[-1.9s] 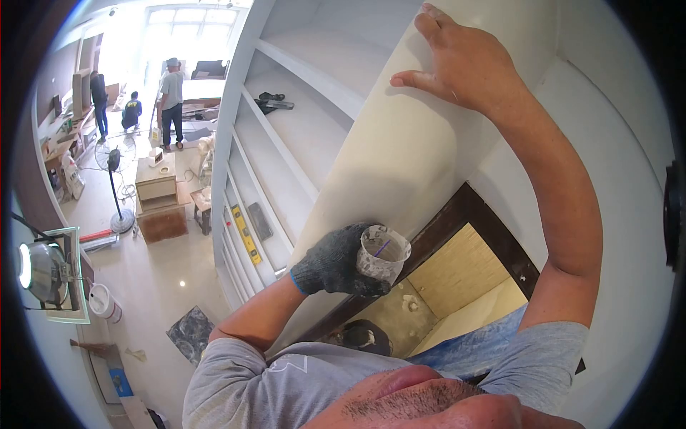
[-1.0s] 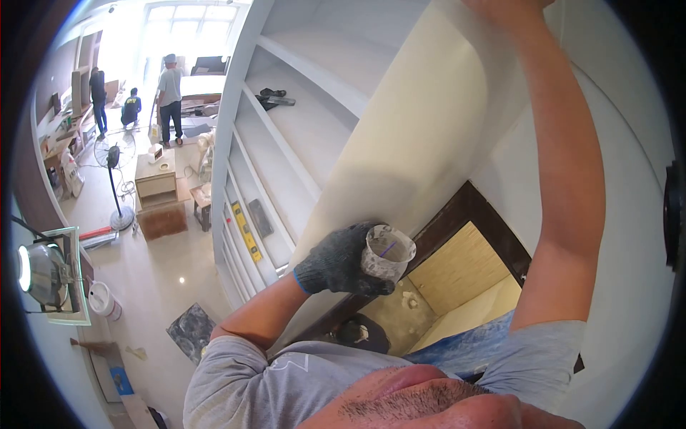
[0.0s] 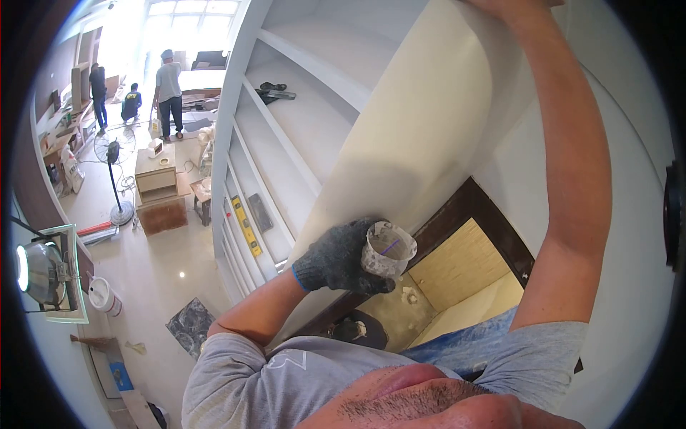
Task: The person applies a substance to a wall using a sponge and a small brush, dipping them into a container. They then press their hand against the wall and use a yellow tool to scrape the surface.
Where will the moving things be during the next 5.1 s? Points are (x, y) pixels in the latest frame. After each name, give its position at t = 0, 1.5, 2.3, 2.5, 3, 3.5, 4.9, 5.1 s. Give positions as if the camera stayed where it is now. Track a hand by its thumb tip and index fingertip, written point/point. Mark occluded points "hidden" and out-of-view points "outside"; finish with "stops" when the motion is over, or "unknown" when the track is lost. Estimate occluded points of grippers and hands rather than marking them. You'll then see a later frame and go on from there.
small paint-stained plastic cup: (389, 250) (293, 210) (292, 218) stops
yellow cloth: hidden hidden hidden (248, 254) (234, 284) (238, 286) (268, 268) (267, 272)
left hand: (386, 289)/(389, 230) (305, 225)/(289, 202) (279, 233)/(264, 214) (254, 253)/(246, 244) (231, 289)/(226, 280) (223, 295)/(221, 288) (263, 269)/(240, 256) (236, 261)/(233, 255)
right hand: outside (324, 290)/(314, 260) (320, 288)/(313, 259) (315, 285)/(308, 258) (237, 282)/(237, 280) (245, 279)/(246, 278) (267, 254)/(260, 256) (266, 264)/(260, 267)

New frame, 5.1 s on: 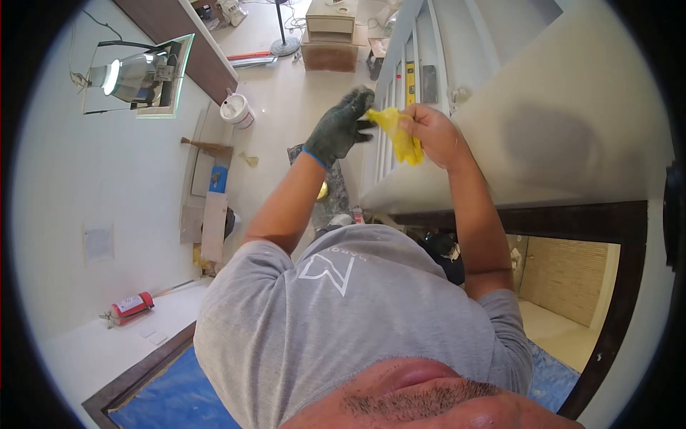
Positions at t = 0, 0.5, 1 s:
yellow cloth: (399, 132) (411, 102) outside
left hand: (370, 103)/(372, 99) (406, 145)/(402, 111) outside
right hand: (401, 121)/(394, 122) (437, 85)/(426, 82) (607, 121)/(615, 119)

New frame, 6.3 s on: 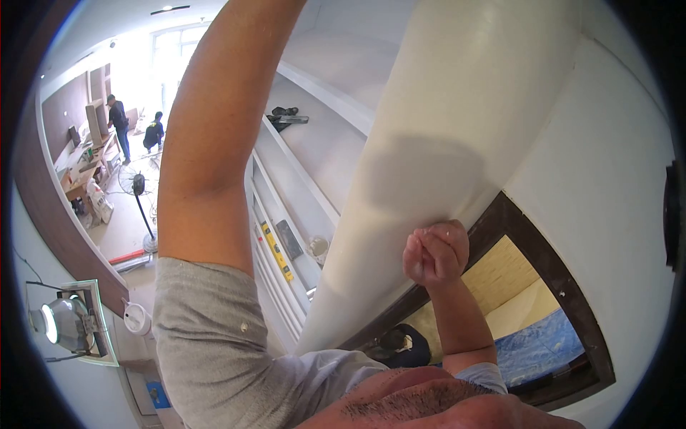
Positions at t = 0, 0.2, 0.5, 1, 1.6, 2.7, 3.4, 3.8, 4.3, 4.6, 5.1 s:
yellow cloth: hidden hidden (452, 18) outside outside outside (485, 10) outside (393, 76) (382, 152) (375, 221)

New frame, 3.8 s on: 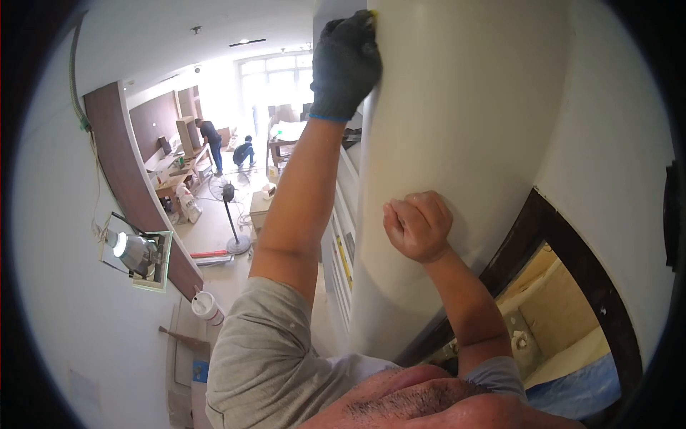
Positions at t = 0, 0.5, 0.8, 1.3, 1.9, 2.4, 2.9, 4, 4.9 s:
yellow cloth: (373, 15) (361, 85) (362, 138) (374, 199) (375, 182) (381, 12) (393, 10) (435, 20) (396, 7)
left hand: (373, 38)/(376, 21) (360, 101)/(356, 86) (361, 160)/(353, 141) (372, 223)/(369, 209) (369, 203)/(369, 187) (369, 34)/(374, 10) (395, 34)/(394, 15) (418, 44)/(420, 23) (398, 30)/(396, 16)
right hand: (391, 203)/(396, 204) (403, 201)/(404, 198) (401, 204)/(409, 209) (391, 197)/(402, 207) (391, 198)/(403, 207) (400, 199)/(405, 205) (394, 196)/(401, 205) (404, 199)/(409, 203) (418, 120)/(442, 83)

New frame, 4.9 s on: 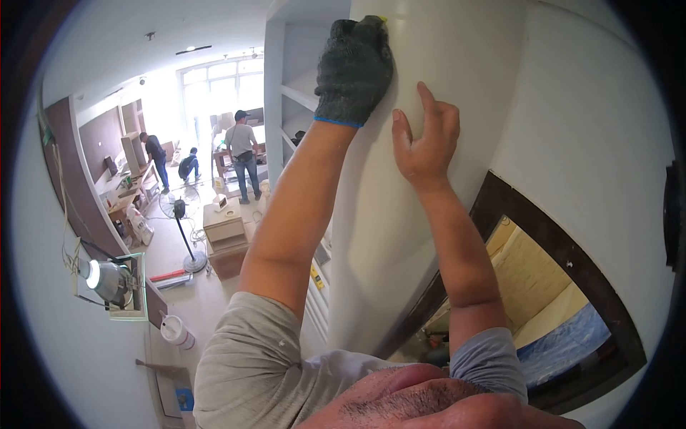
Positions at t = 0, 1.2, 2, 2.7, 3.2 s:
yellow cloth: (384, 19) (400, 17) (381, 20) (454, 98) (436, 60)
left hand: (384, 40)/(382, 27) (403, 41)/(401, 25) (381, 42)/(378, 28) (432, 131)/(441, 103) (405, 141)/(410, 121)
right hand: (397, 119)/(420, 87) (397, 120)/(421, 88) (400, 119)/(420, 92) (452, 102)/(449, 96) (449, 57)/(449, 47)

